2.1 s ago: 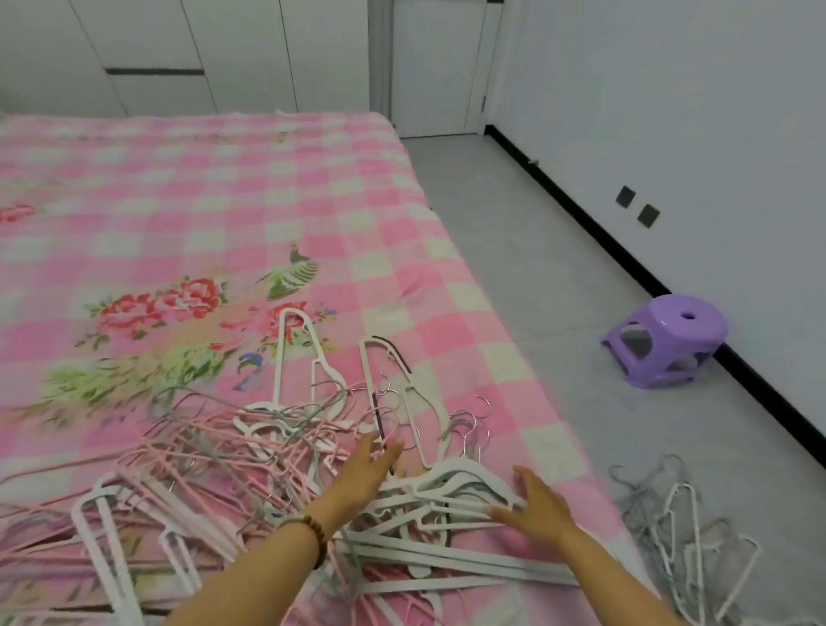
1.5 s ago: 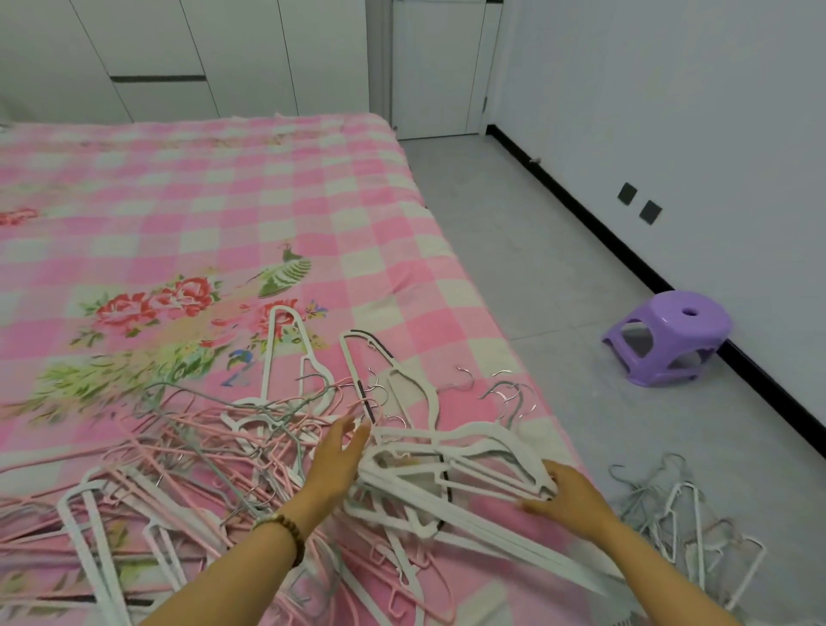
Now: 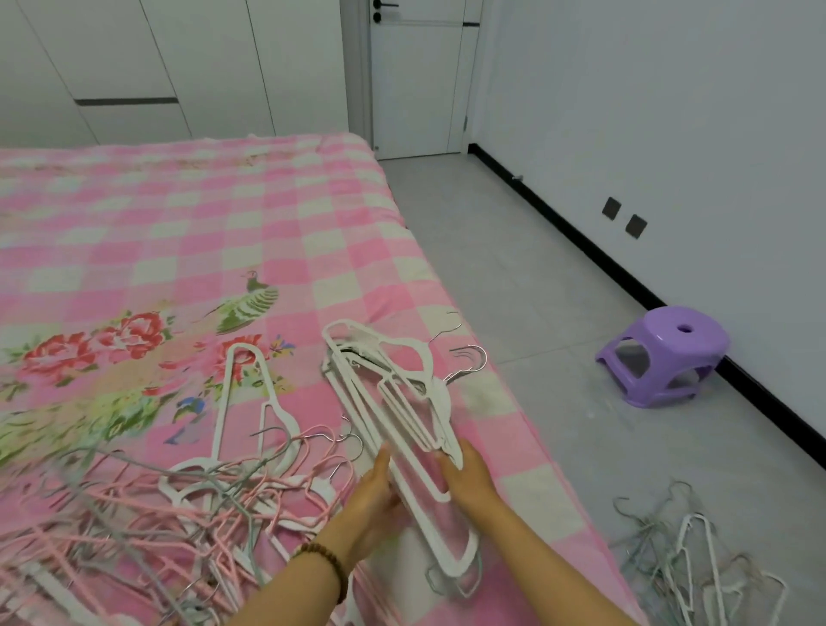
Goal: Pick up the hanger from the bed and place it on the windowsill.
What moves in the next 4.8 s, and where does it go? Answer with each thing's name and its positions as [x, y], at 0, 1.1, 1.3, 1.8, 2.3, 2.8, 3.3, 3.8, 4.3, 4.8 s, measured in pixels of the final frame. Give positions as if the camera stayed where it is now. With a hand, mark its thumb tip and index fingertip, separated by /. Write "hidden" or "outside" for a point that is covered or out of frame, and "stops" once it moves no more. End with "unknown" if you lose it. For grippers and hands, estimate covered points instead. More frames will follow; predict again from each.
bunch of white plastic hangers: [407, 432] [500, 522] [700, 571] hidden hidden hidden hidden hidden hidden hidden
left hand: [395, 441]/[422, 458] [475, 509]/[455, 518] [574, 423]/[540, 481] unknown
right hand: [437, 451]/[436, 446] [502, 522]/[520, 527] [652, 510]/[655, 526] unknown

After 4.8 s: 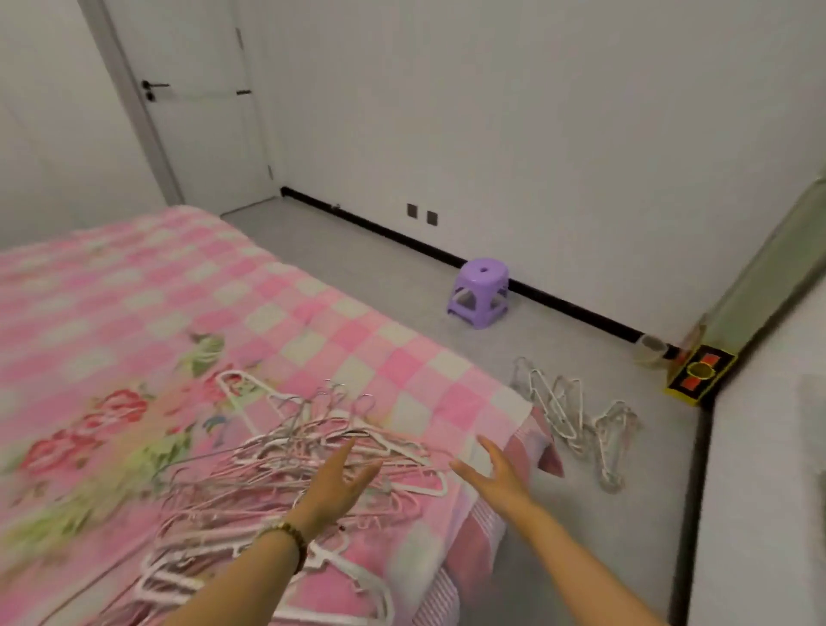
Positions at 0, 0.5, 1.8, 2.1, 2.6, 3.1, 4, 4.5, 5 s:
bunch of pink and grey wire hangers: [303, 465] [303, 465] [328, 465] [334, 462] [328, 410] [344, 389] [352, 384] [328, 359] [332, 423]
left hand: [388, 460]/[360, 434] [278, 524]/[242, 535] [338, 482]/[320, 489] [347, 476]/[326, 503] [351, 422]/[322, 428] [314, 397]/[313, 394] [302, 380]/[317, 377] [304, 371]/[313, 408] [281, 408]/[290, 420]
right hand: [450, 462]/[474, 435] [341, 486]/[355, 455] [376, 486]/[381, 473] [374, 485]/[386, 461] [371, 419]/[379, 401] [375, 394]/[378, 401] [380, 394]/[376, 401] [355, 355]/[354, 363] [349, 420]/[348, 422]

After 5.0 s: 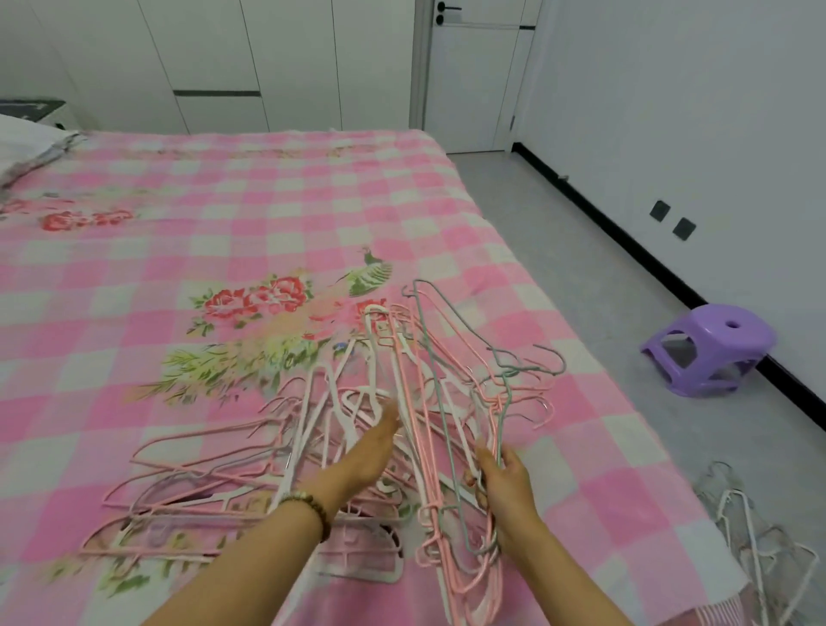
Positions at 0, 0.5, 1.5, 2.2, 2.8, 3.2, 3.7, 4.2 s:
bunch of pink and grey wire hangers: [452, 439] [442, 392] hidden hidden hidden hidden hidden hidden
left hand: [402, 394]/[408, 405] [427, 372]/[402, 364] unknown
right hand: [474, 448]/[471, 448] [460, 430]/[459, 423] unknown

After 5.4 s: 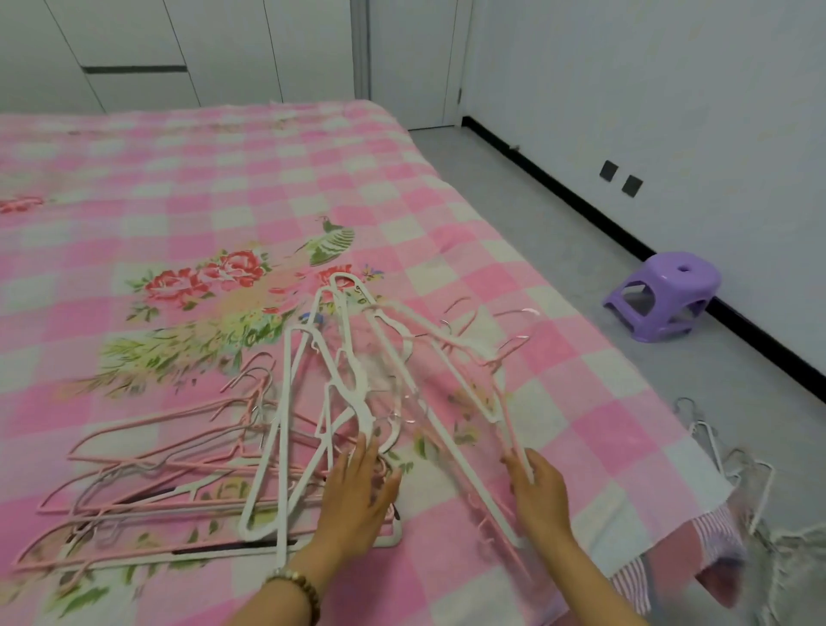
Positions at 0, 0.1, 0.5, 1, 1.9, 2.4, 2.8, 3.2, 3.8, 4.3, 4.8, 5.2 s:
bunch of white and pink hangers: [452, 407] [485, 387] [502, 368] [557, 391] [667, 365] [468, 446] [469, 450] [414, 391] [318, 380] [373, 335] [394, 286] [669, 14]
left hand: [398, 473]/[377, 423] [397, 466]/[378, 420] [375, 455]/[378, 436] [460, 427]/[435, 393] [481, 449]/[480, 432] [445, 482]/[443, 459] [440, 468]/[431, 438] [407, 430]/[404, 425] [304, 436]/[279, 385] [374, 365]/[356, 345] [382, 308]/[382, 317] [617, 72]/[632, 81]
right hand: [505, 458]/[500, 471] [529, 441]/[521, 456] [542, 434]/[530, 445] [604, 474]/[582, 484] [667, 453]/[640, 456] [468, 510]/[464, 499] [477, 489]/[469, 495] [430, 445]/[429, 439] [324, 453]/[343, 430] [385, 369]/[398, 362] [410, 326]/[414, 330] [637, 170]/[664, 172]

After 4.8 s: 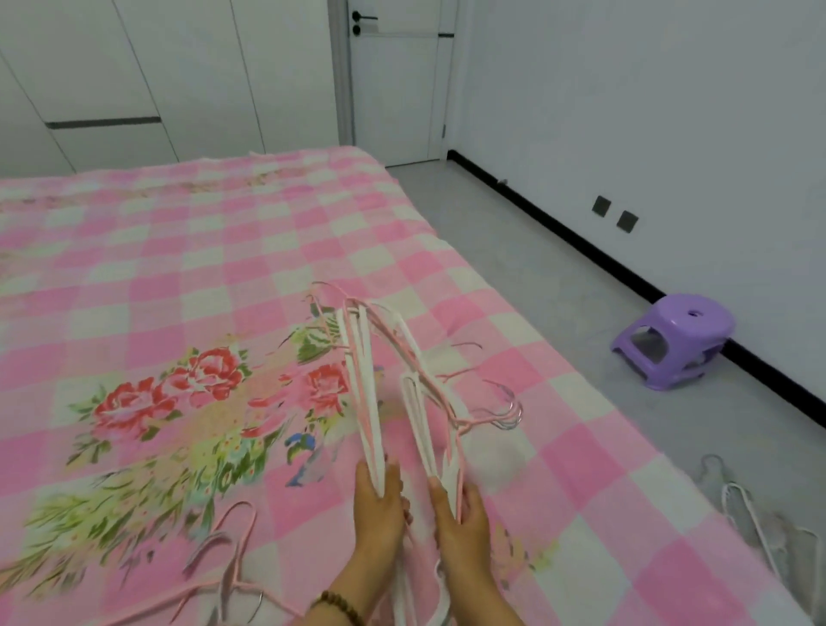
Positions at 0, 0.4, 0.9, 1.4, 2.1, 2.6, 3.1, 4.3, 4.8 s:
bunch of white and pink hangers: [407, 426] outside hidden hidden hidden hidden hidden hidden hidden
bunch of mostly pink thin hangers: [213, 594] hidden hidden hidden hidden hidden hidden outside outside
left hand: [392, 455]/[392, 461] outside unknown
right hand: [430, 477]/[435, 479] outside unknown

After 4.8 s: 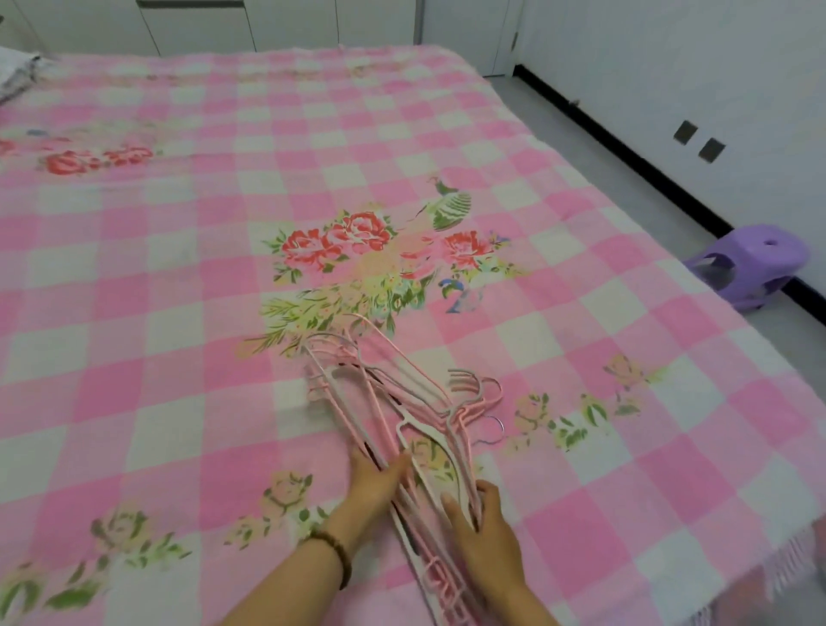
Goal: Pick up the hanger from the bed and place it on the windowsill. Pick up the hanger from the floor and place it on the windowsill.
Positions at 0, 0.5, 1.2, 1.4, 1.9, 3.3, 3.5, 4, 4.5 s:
bunch of mostly pink thin hangers: [413, 452] [576, 410] hidden hidden hidden hidden hidden hidden hidden
left hand: [409, 445]/[373, 444] [537, 387]/[521, 420] unknown
right hand: [444, 495]/[465, 484] [590, 454]/[598, 449] unknown

